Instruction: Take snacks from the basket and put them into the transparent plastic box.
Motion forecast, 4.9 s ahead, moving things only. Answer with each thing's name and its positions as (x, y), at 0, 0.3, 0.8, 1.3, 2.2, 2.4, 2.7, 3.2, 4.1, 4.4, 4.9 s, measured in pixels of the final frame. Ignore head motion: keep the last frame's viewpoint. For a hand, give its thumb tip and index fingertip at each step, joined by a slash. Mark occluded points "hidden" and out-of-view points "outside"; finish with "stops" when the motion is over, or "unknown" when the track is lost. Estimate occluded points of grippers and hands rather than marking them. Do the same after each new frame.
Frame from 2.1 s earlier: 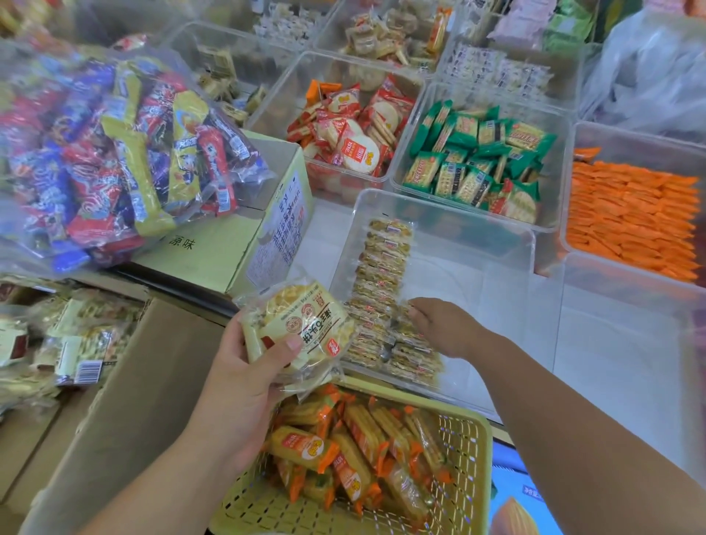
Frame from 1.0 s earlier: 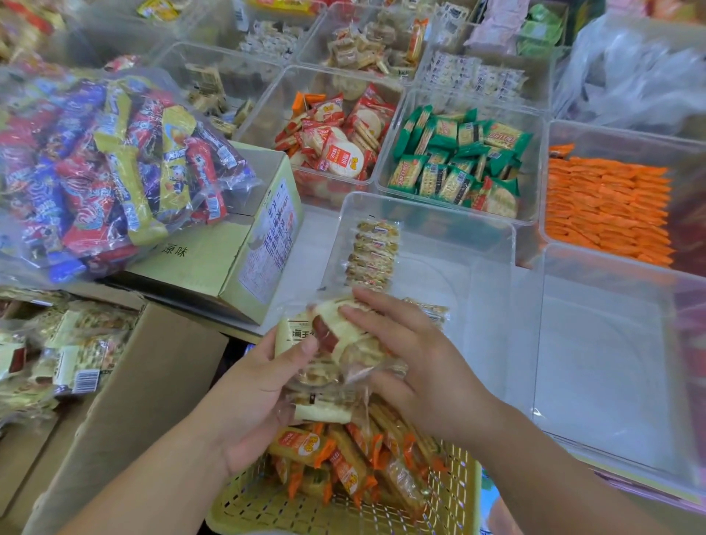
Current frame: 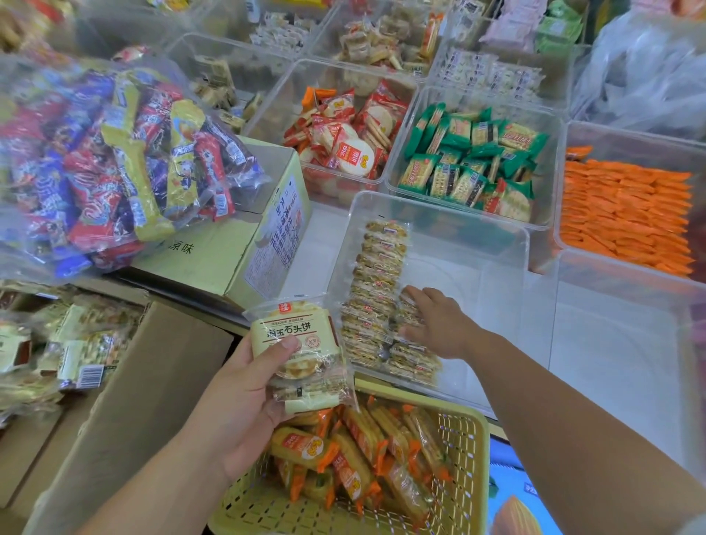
clear-wrapped round cracker packet: (313, 392) (313, 394) (369, 381) (388, 326) (417, 296) (416, 298) (420, 296) (428, 293) stops
clear-wrapped round cracker packet: (295, 340) (295, 338) (344, 355) (309, 332) (286, 342) (294, 333) (302, 337) (382, 346) (425, 270) (425, 276) (423, 276)
left hand: (297, 344)/(302, 319) (295, 351)/(304, 318) (359, 386)/(362, 304) (320, 335)/(309, 303) (296, 356)/(275, 312) (307, 355)/(304, 320) (290, 357)/(326, 341) (354, 361)/(370, 334) (364, 350)/(319, 288) (363, 348)/(320, 289) (352, 348)/(320, 287)
right hand: (399, 329)/(408, 287) (398, 319)/(414, 278) (387, 305)/(341, 321) (408, 326)/(393, 294) (424, 292)/(420, 279) (424, 294)/(420, 275) (397, 301)/(390, 279) (372, 391)/(376, 322) (430, 270)/(419, 258) (416, 269)/(415, 270) (422, 265)/(428, 248)

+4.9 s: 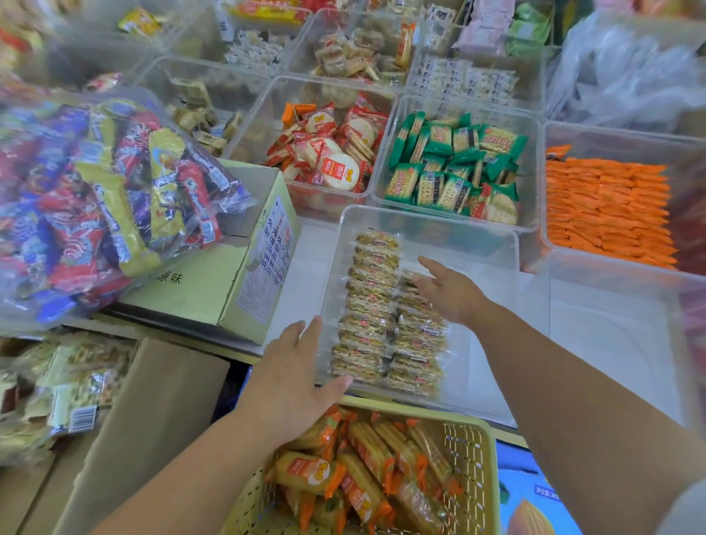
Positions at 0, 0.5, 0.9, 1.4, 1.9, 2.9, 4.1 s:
left hand: (351, 367)/(314, 306) (53, 468)/(33, 417) outside outside outside outside outside
right hand: (415, 274)/(420, 256) (149, 414)/(153, 393) outside/(15, 494) outside/(47, 479) outside/(45, 494) (62, 441)/(140, 387) outside/(67, 495)

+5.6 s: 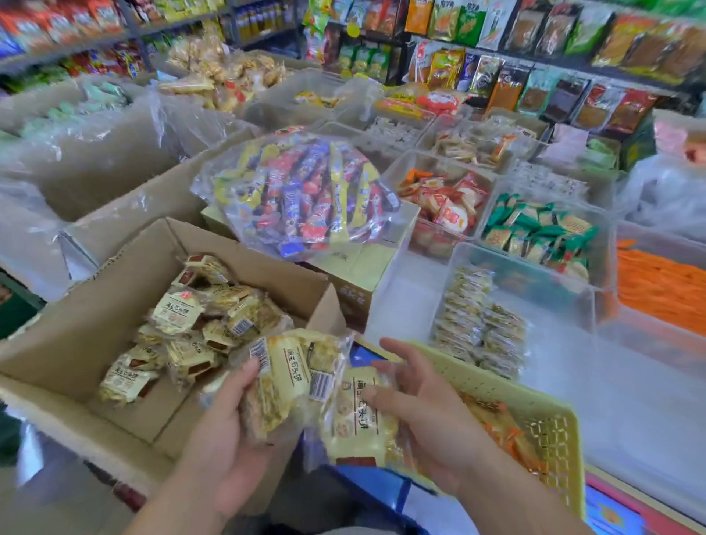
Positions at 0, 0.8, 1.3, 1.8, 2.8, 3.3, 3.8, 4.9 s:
clear-wrapped round cracker packet: (359, 417) (512, 357) (523, 330) (552, 295) (506, 308) (500, 311) (508, 305) (508, 305)
clear-wrapped round cracker packet: (314, 366) (444, 332) (473, 312) (472, 313) (476, 311) (475, 310) (480, 305) (536, 347)
clear-wrapped round cracker packet: (276, 381) (414, 338) (455, 315) (450, 315) (458, 313) stops
left hand: (257, 362)/(291, 350) (407, 319)/(413, 318) (456, 301)/(457, 310) (453, 300)/(449, 308) (459, 299)/(453, 302) (459, 298)/(450, 302) (468, 296)/(453, 300) (432, 296)/(443, 299)
right hand: (357, 400)/(370, 342) (535, 367)/(526, 349) (522, 375)/(528, 320) (558, 305)/(552, 292) (500, 294)/(493, 299) (495, 295)/(489, 301) (514, 292)/(517, 287) (550, 359)/(554, 348)

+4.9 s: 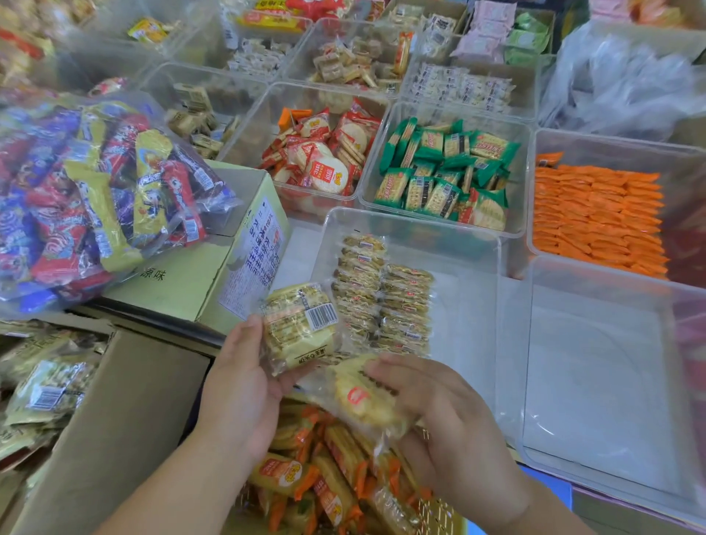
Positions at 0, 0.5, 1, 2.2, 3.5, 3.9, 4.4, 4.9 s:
clear-wrapped round cracker packet: (364, 395) (429, 245) (405, 264) stops
clear-wrapped round cracker packet: (301, 324) (317, 327) (312, 325) (356, 356) (414, 278) (405, 246) (395, 251) (405, 250)
clear-wrapped round cracker packet: hidden hidden hidden (339, 346) (303, 270) (289, 292) stops
left hand: (255, 320)/(278, 315) (280, 311)/(299, 319) (276, 312)/(296, 322) (363, 397)/(350, 378) (339, 336)/(319, 300) (324, 344)/(300, 307) (321, 338)/(295, 303) (319, 329)/(294, 299)
right hand: (388, 405)/(385, 394) (442, 256)/(441, 241) (396, 251)/(403, 254) (359, 346)/(347, 346) (425, 281)/(414, 280) (421, 246)/(412, 245) (404, 258)/(401, 254) (410, 237)/(425, 262)

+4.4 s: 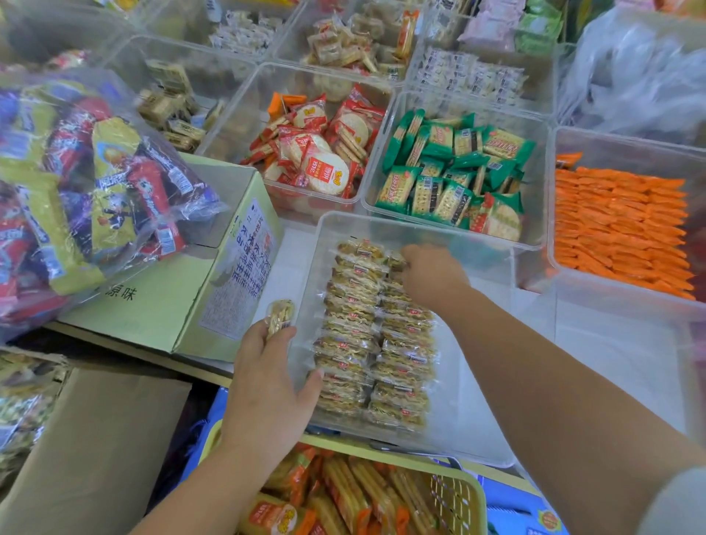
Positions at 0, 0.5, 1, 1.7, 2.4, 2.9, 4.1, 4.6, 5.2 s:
clear-wrapped round cracker packet: (280, 317) (279, 315) (282, 315) (281, 318) (283, 316) (360, 343) (464, 417) (443, 422) (453, 433)
left hand: (320, 367)/(289, 324) (318, 356)/(288, 319) (322, 354)/(291, 317) (289, 363)/(291, 325) (287, 357)/(289, 318) (343, 432)/(356, 387) (372, 431)/(325, 354) (371, 444)/(317, 363) (352, 452)/(321, 372)
right hand: (411, 269)/(407, 264) (419, 247)/(431, 272) (410, 249)/(426, 285) (453, 275)/(437, 279) (434, 321)/(428, 331) (435, 366)/(410, 333) (480, 414)/(445, 396) (466, 414)/(474, 432) (461, 411)/(461, 414)

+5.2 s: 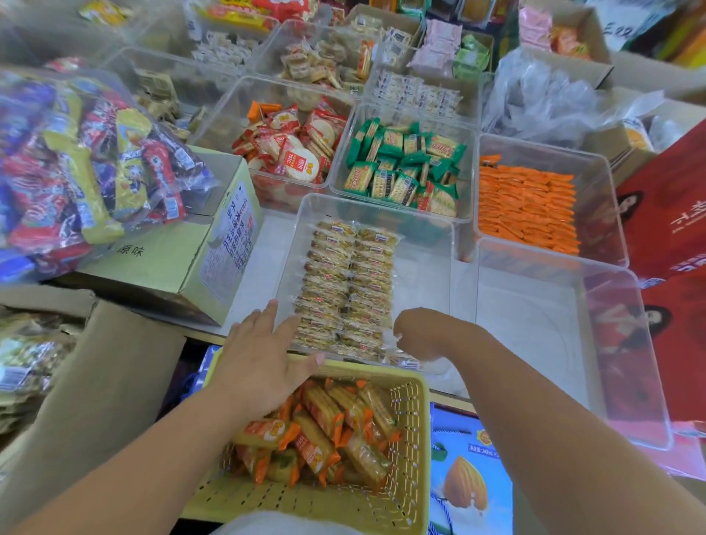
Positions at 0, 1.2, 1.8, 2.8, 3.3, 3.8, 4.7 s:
bunch of clear-wrapped cracker packets: hidden outside outside outside outside (246, 448) (331, 323)
clear-wrapped round cracker packet: hidden hidden hidden outside (16, 516) (355, 416) (413, 317)
left hand: (325, 351)/(299, 311) outside outside outside outside (236, 457)/(255, 420) (327, 326)/(326, 322)
right hand: (409, 338)/(411, 344) outside outside outside outside/(22, 457) (378, 429)/(366, 401) (426, 307)/(418, 304)

